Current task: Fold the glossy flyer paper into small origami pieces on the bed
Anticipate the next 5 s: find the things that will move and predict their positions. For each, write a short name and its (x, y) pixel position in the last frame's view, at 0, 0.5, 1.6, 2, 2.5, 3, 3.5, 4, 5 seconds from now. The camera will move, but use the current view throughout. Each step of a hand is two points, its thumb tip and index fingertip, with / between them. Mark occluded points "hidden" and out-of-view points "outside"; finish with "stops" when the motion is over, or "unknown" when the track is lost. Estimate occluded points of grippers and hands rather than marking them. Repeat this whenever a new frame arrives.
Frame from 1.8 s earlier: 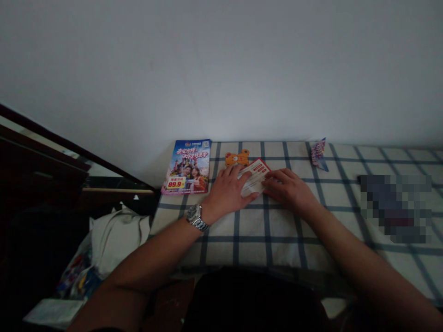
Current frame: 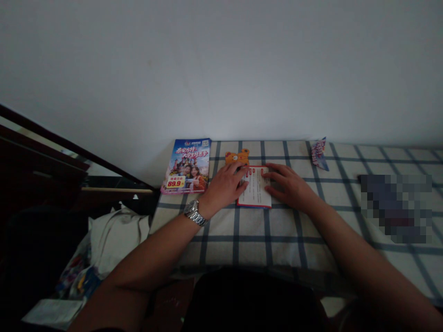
left hand: (247, 182)/(251, 170) (247, 183)/(250, 171) (257, 194)/(261, 185) (264, 205)/(269, 192) stops
right hand: (268, 188)/(263, 177) (269, 188)/(263, 178) (270, 185)/(263, 178) (270, 186)/(263, 178) (270, 183)/(264, 177) (271, 183)/(267, 179) (271, 182)/(270, 181) (272, 176)/(270, 177) (271, 163)/(270, 167)

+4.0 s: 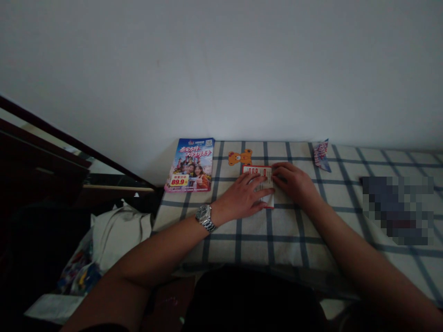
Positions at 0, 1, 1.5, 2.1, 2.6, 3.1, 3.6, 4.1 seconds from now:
left hand: (267, 205)/(274, 191) (267, 205)/(274, 191) (267, 205)/(273, 191) (267, 205)/(270, 186) (267, 204)/(269, 187) (266, 203)/(269, 187) (263, 193)/(269, 186) (254, 182)/(262, 177)
right hand: (274, 176)/(272, 177) (274, 164)/(272, 168) (273, 178)/(272, 177) (274, 180)/(271, 178) (274, 190)/(273, 187) (275, 204)/(271, 192) (275, 201)/(271, 192) (274, 195)/(273, 191)

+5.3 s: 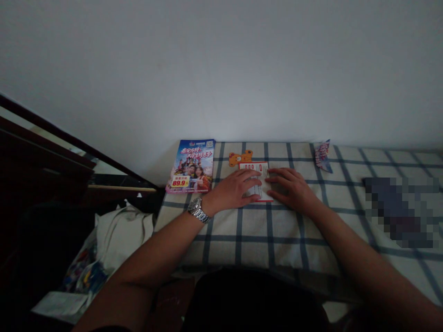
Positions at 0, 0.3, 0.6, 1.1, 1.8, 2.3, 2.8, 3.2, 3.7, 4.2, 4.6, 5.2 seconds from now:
left hand: (260, 199)/(263, 186) (262, 209)/(262, 189) (263, 204)/(262, 188) (261, 195)/(260, 191) (262, 198)/(264, 190) (262, 194)/(262, 192) (262, 192)/(261, 190) (264, 196)/(261, 190) (258, 184)/(260, 176) (258, 181)/(260, 172) stops
right hand: (269, 192)/(267, 182) (270, 192)/(266, 182) (270, 192)/(266, 182) (276, 195)/(268, 187) (272, 193)/(267, 192) (272, 193)/(267, 191) (271, 194)/(266, 192) (272, 192)/(269, 193) (273, 187)/(270, 185) (269, 183)/(268, 178) (267, 178)/(266, 176) (266, 178)/(264, 171)

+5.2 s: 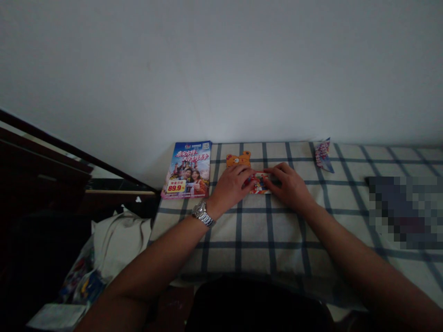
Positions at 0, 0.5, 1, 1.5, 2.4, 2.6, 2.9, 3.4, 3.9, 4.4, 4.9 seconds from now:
red and white folded glossy flyer: (258, 183) (258, 183) (258, 183) (259, 185) (260, 186) (260, 186) (260, 186) (259, 184) (264, 192) (261, 199) (263, 194)
left hand: (255, 181)/(256, 174) (256, 181)/(257, 170) (254, 178)/(259, 173) (255, 178)/(259, 175) (257, 180)/(260, 175) (257, 180)/(260, 176) (256, 180)/(259, 176) (256, 178)/(259, 175) (263, 185)/(262, 181) (261, 186)/(261, 186) (259, 182)/(256, 182)
right hand: (265, 180)/(263, 171) (267, 179)/(265, 173) (268, 179)/(267, 175) (270, 178)/(268, 173) (272, 176)/(268, 171) (272, 175)/(268, 171) (272, 175)/(268, 171) (271, 174)/(269, 174) (271, 176)/(272, 178) (267, 182)/(268, 183) (272, 177)/(272, 179)

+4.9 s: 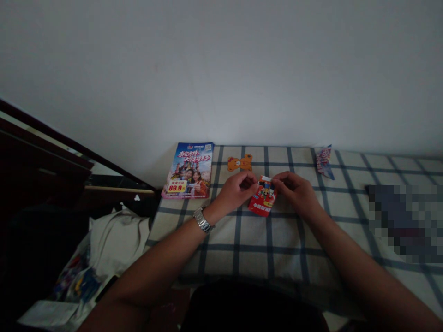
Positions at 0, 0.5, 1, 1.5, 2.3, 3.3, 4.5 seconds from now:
left hand: (260, 186)/(256, 186) (258, 185)/(261, 182) (258, 185)/(259, 183) (256, 181)/(255, 179) (257, 180)/(255, 178) (257, 177)/(254, 176) (260, 181)/(260, 178)

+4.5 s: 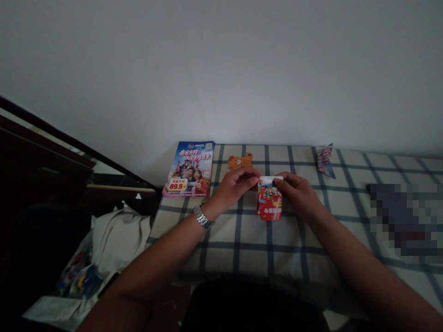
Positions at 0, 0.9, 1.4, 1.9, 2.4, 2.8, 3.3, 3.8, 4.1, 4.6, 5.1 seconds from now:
red and white folded glossy flyer: (270, 198) (272, 201) (271, 201) (269, 202) (268, 203) (266, 206) (263, 205) (264, 205) (263, 206) (263, 205) (263, 210)
left hand: (260, 180)/(260, 177) (261, 184)/(260, 180) (261, 183)/(260, 181) (263, 183)/(260, 183) (260, 184)/(257, 185) (265, 186)/(261, 189) (263, 185)/(259, 187) (263, 185)/(259, 187) (264, 184)/(259, 187) (262, 185)/(258, 187) (263, 189)/(260, 190)
right hand: (273, 181)/(273, 184) (273, 183)/(274, 187) (273, 182)/(274, 186) (270, 185)/(272, 188) (269, 185)/(269, 188) (266, 188)/(267, 191) (270, 184)/(266, 191) (270, 184)/(266, 191) (270, 184)/(265, 191) (269, 185)/(269, 197) (267, 189)/(267, 201)

